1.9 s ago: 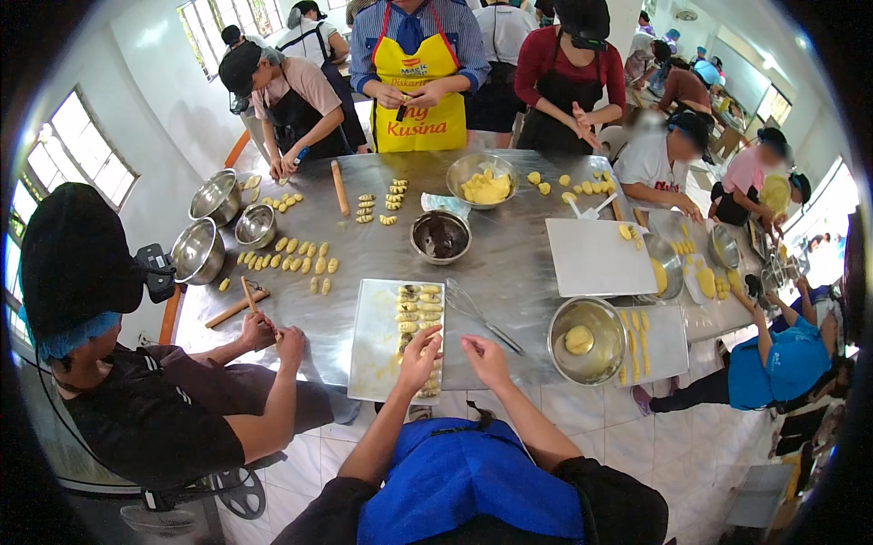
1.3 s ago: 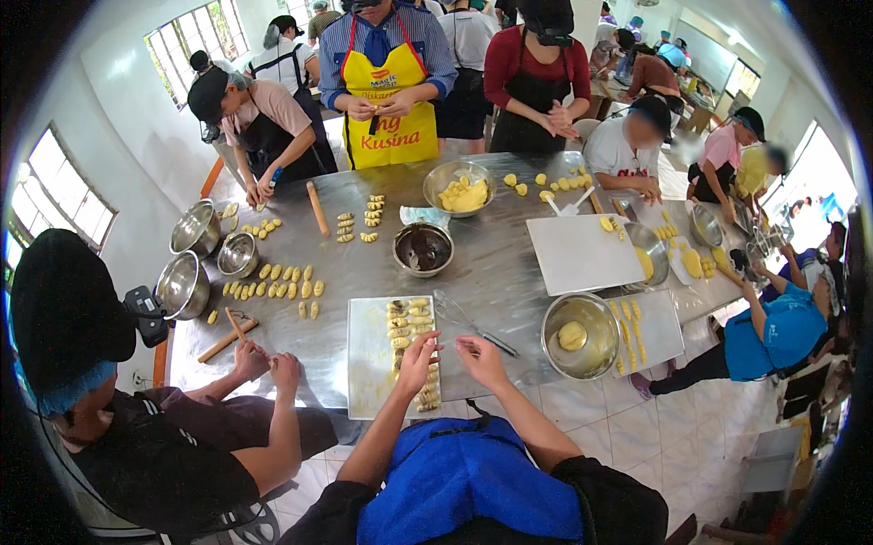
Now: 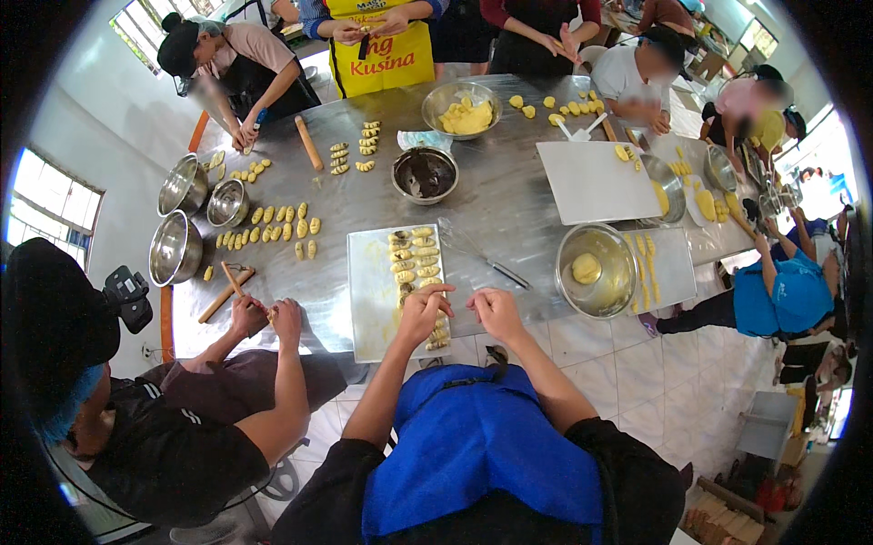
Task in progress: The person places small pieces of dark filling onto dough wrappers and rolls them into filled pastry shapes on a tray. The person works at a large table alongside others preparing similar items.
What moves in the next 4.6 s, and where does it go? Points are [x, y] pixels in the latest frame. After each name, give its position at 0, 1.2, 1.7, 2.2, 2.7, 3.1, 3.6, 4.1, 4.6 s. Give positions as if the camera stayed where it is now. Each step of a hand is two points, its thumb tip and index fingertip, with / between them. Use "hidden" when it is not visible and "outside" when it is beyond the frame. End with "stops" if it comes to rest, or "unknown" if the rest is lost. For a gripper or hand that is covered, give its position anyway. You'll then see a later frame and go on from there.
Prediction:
left hand: [436, 295]/[450, 306] [429, 329]/[427, 329] [428, 332]/[426, 330] [415, 345]/[414, 340] stops
right hand: [477, 292]/[473, 305] [457, 290]/[457, 300] [462, 295]/[462, 305] [448, 297]/[449, 306] [449, 296]/[449, 305] [456, 297]/[456, 305] stops

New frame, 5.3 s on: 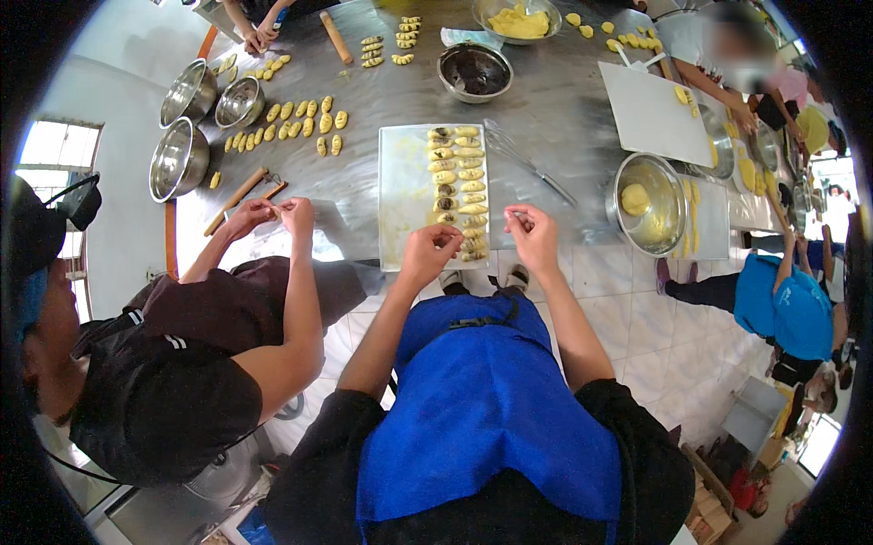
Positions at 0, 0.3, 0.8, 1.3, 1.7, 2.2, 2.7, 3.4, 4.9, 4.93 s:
left hand: [461, 237]/[459, 238] [455, 245]/[455, 240] [455, 254]/[455, 249] [455, 260]/[455, 255] [462, 254]/[463, 248] [473, 262]/[472, 258] [496, 265]/[493, 261] [481, 264]/[479, 259] [472, 254]/[472, 246] [471, 255]/[471, 247]
right hand: [508, 215]/[507, 212] [496, 210]/[494, 207] [488, 206]/[486, 204] [489, 214]/[488, 212] [502, 214]/[501, 212] [514, 215]/[511, 213] [533, 219]/[531, 216] [514, 218]/[513, 214] [509, 203]/[510, 199] [507, 203]/[509, 199]

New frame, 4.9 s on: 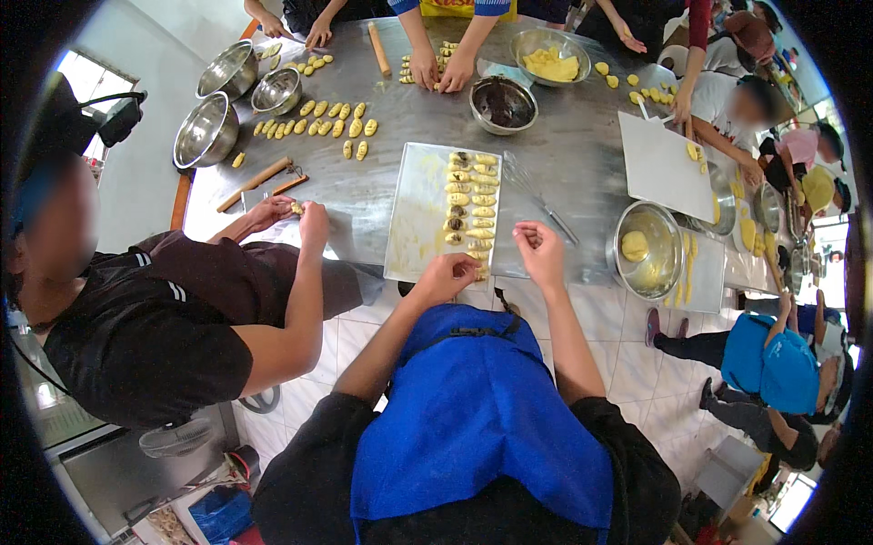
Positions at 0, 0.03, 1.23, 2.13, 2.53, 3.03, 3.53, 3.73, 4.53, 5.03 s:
left hand: [475, 274]/[476, 267] [474, 274]/[475, 267] [472, 291]/[474, 285] [535, 294]/[535, 287] [541, 283]/[537, 286] [512, 254]/[510, 265] [477, 238]/[479, 245] [473, 243]/[474, 248] [476, 249]/[476, 251] [480, 247]/[481, 248]
right hand: [517, 230]/[518, 227] [516, 230]/[517, 227] [520, 261]/[521, 257] [570, 268]/[568, 264] [572, 271]/[569, 266] [562, 249]/[559, 250] [525, 232]/[519, 241] [517, 235]/[513, 239] [518, 231]/[515, 232] [523, 238]/[521, 239]

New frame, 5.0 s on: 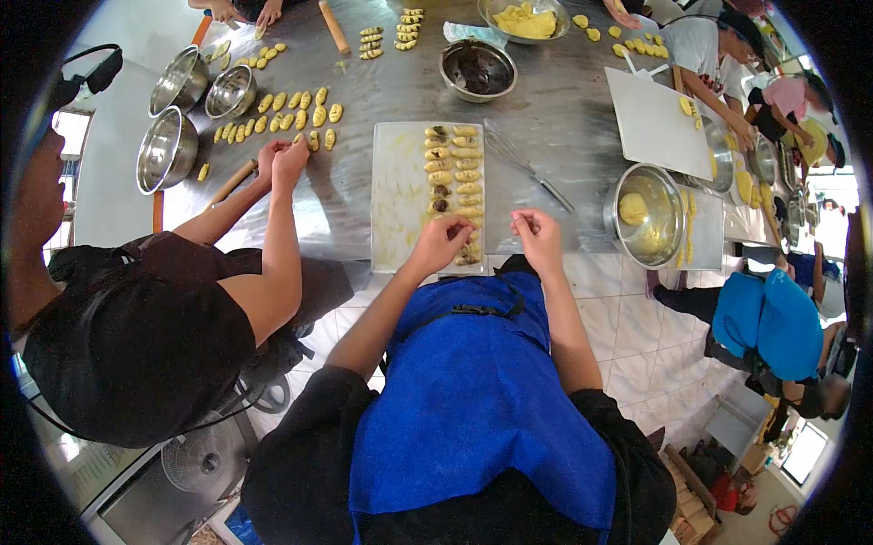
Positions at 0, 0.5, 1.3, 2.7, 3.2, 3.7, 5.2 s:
left hand: [469, 230]/[470, 230] [460, 225]/[459, 234] [425, 203]/[424, 199] [514, 227]/[514, 229] [515, 228]/[513, 225] [479, 219]/[477, 219] [485, 211]/[483, 211]
right hand: [515, 215]/[512, 216] [507, 212]/[505, 212] [510, 217]/[508, 216] [576, 238]/[572, 236] [565, 230]/[560, 228] [511, 214]/[511, 213] [519, 210]/[518, 207]

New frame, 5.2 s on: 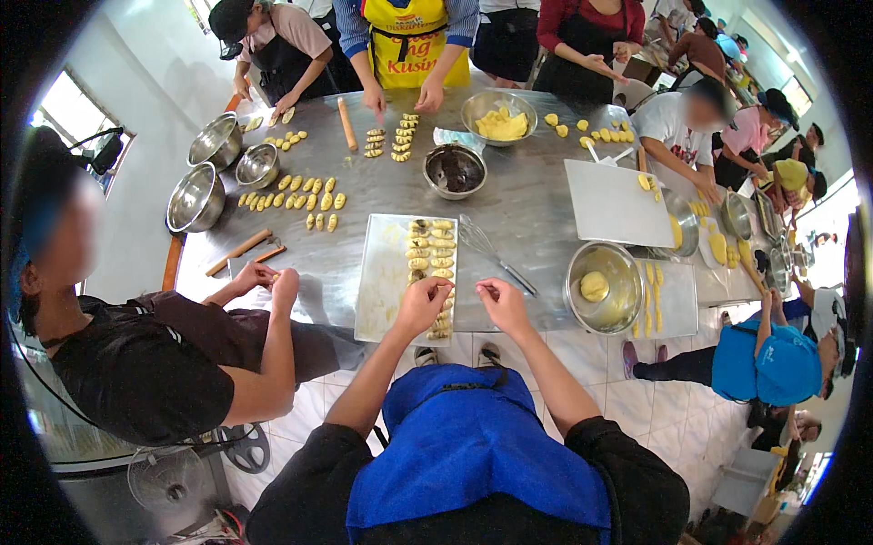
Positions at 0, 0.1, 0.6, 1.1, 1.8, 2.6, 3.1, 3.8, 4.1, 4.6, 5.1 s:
left hand: [448, 288]/[448, 289] [447, 286]/[447, 291] [446, 299]/[443, 305] [433, 285]/[434, 282] [421, 298]/[424, 302] [435, 301]/[437, 301] [446, 316]/[450, 322] [460, 324]/[460, 329] [456, 317]/[457, 320] [403, 280]/[418, 278] [423, 282]/[421, 270]
right hand: [479, 288]/[479, 286] [477, 289]/[477, 287] [479, 304]/[479, 304] [477, 290]/[478, 294] [472, 304]/[471, 305] [460, 301]/[454, 301] [477, 317]/[473, 321] [479, 304]/[466, 314] [485, 299]/[478, 300] [494, 298]/[499, 268] [497, 288]/[491, 275]

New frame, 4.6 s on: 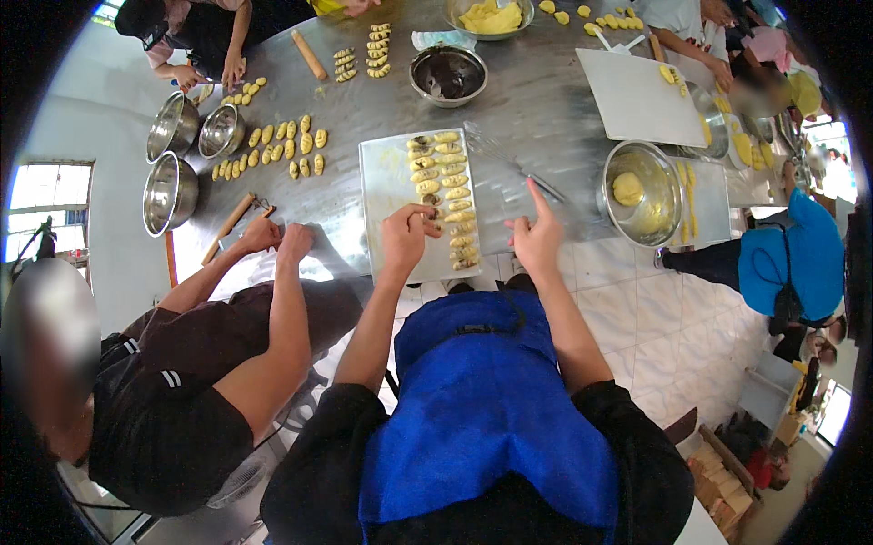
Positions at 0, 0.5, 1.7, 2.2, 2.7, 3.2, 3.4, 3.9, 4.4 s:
left hand: [415, 215]/[431, 209] [439, 215]/[434, 200] [466, 208]/[469, 202] [460, 217]/[463, 210] [466, 218]/[469, 214] [477, 213]/[480, 209] [485, 202]/[487, 197] [495, 188]/[496, 182] [493, 187]/[493, 182]
right hand: [525, 220]/[525, 184] [526, 207]/[517, 192] [497, 213]/[494, 199] [497, 235]/[496, 223] [495, 241]/[495, 231] [505, 235]/[503, 227] [514, 225]/[512, 218] [535, 210]/[531, 203] [530, 209]/[527, 202]

